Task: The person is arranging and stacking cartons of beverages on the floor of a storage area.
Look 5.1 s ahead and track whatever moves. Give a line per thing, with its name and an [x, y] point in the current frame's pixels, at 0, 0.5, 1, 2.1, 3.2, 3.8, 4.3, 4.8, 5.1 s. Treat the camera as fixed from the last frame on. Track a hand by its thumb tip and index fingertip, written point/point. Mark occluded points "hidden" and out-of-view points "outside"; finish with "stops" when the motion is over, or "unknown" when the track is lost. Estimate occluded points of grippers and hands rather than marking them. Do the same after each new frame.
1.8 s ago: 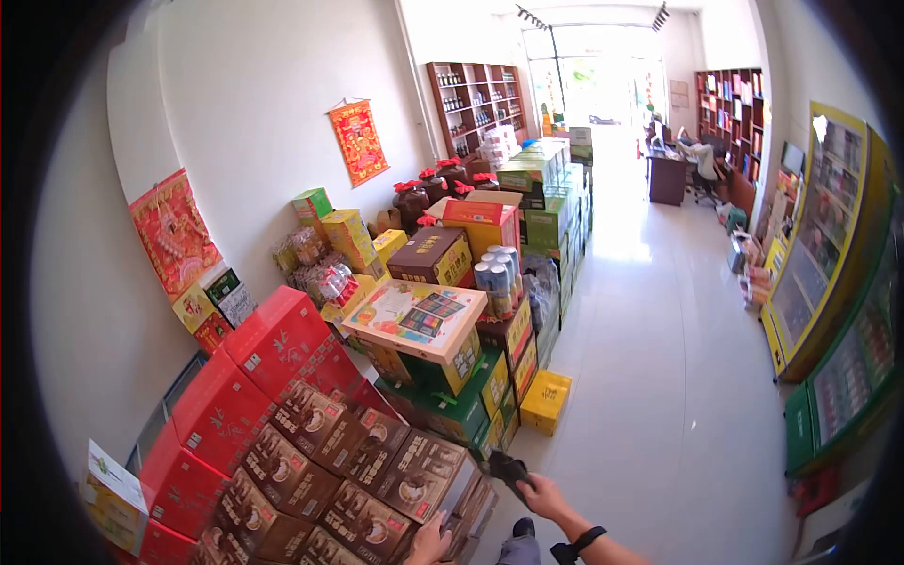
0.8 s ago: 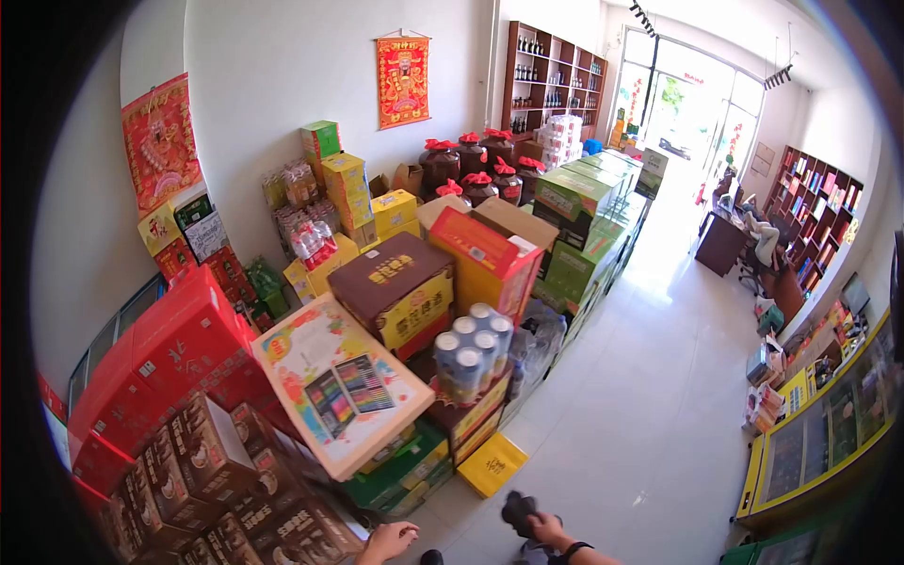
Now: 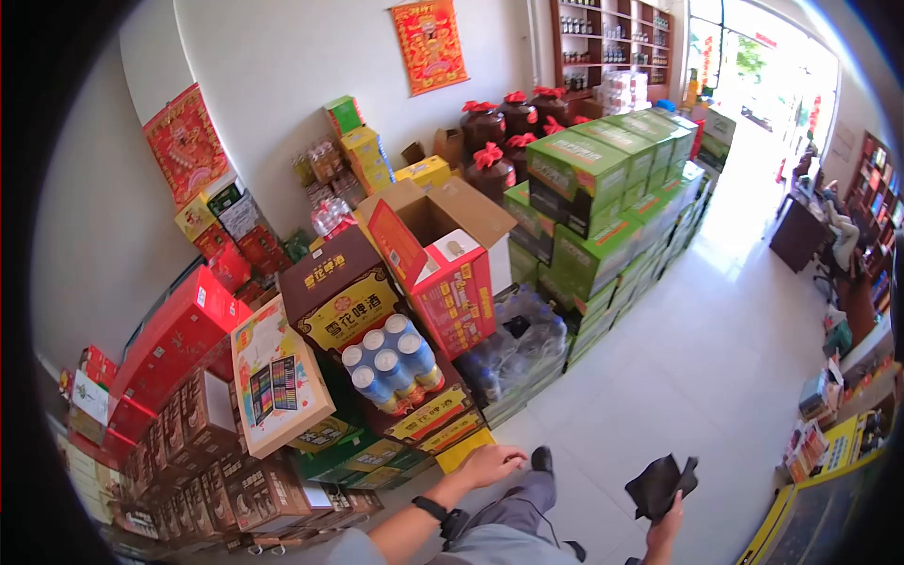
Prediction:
dark cleaning cloth: [660, 484] [680, 325] [677, 227] [666, 193] [675, 152] [645, 116] stops
left hand: [520, 461]/[524, 458] [546, 373]/[545, 366] [506, 335]/[499, 334] [613, 255]/[605, 253] [613, 235]/[607, 237] [599, 202]/[576, 198] [595, 228]/[566, 212] stops
right hand: [683, 492]/[671, 484] [690, 324]/[683, 326] [678, 230]/[679, 232] [670, 194]/[669, 190] [688, 152]/[685, 156] [641, 116]/[638, 101] [580, 129]/[566, 121] [575, 131]/[563, 128] [583, 123]/[568, 116]

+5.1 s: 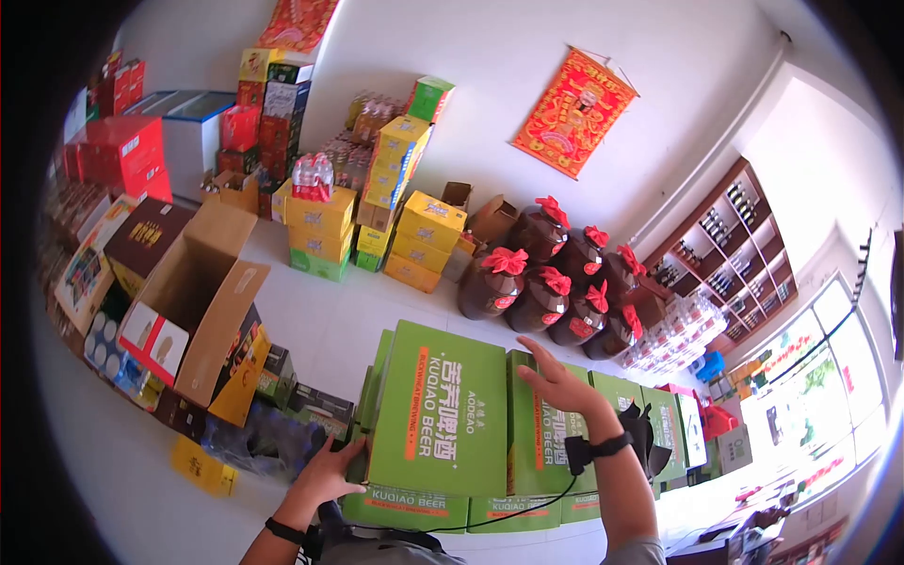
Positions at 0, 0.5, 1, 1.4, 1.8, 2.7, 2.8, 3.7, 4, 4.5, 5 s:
dark cleaning cloth: [643, 439] [645, 441] [646, 463] [692, 436] [634, 447] [597, 451] stops
green Kuqiao beer carton: [441, 412] [447, 391] stops
left hand: [366, 493]/[360, 439] [423, 474]/[370, 391] [554, 495]/[539, 433] [557, 487]/[539, 429] [550, 485]/[541, 438] unknown
right hand: [524, 375]/[524, 341] [651, 432]/[662, 405] [664, 477]/[656, 464] [690, 447]/[695, 437] [627, 471]/[632, 453] unknown

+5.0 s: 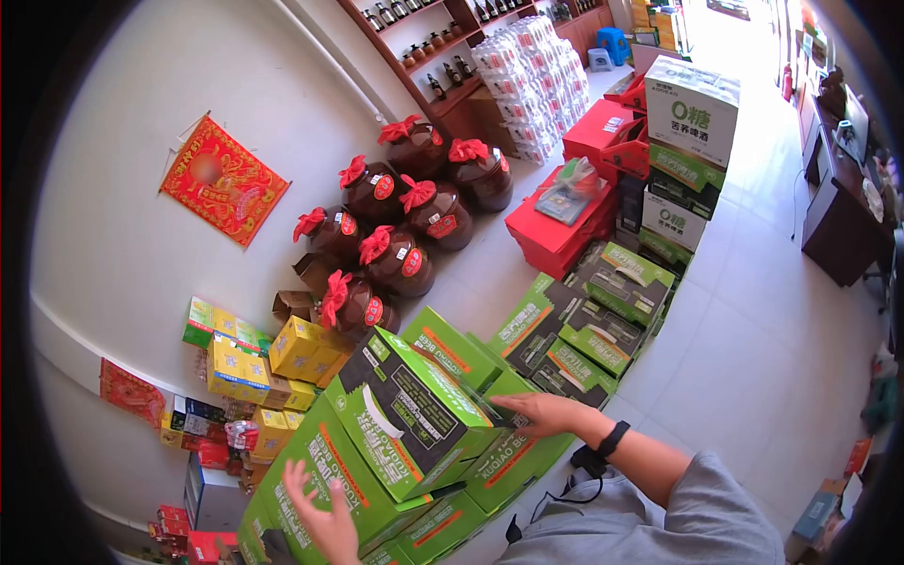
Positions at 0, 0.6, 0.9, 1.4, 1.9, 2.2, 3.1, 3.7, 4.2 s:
left hand: [333, 482]/[296, 462] [311, 520]/[292, 512] [310, 520]/[297, 508] [311, 522]/[302, 510] [334, 557]/[313, 541] [335, 555]/[313, 537] [311, 544]/[313, 543] [302, 530]/[293, 519] [316, 532]/[307, 522]
right hand: [514, 434]/[492, 394] [524, 402]/[522, 373] [519, 397]/[516, 372] [518, 397]/[515, 373] [522, 391]/[519, 382] [530, 409]/[530, 403] [614, 379]/[609, 383] [398, 374]/[396, 369] [348, 408]/[367, 419]

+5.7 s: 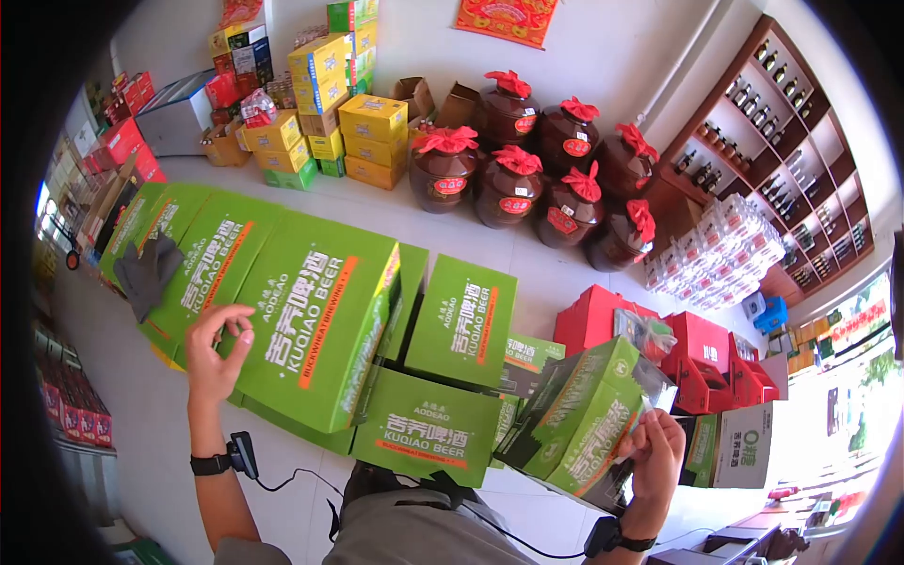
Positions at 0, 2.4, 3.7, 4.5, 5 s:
green and black carton with white handle: [589, 421] [535, 443] [481, 430] [497, 431] [497, 431]
left hand: [249, 334]/[247, 314] [491, 422]/[460, 405] [538, 414]/[516, 412] [580, 387]/[565, 380] [537, 423]/[529, 404]
right hand: [653, 411]/[640, 423] [541, 451]/[535, 447] [499, 469]/[479, 462] [528, 486]/[510, 481] [538, 517]/[531, 510]

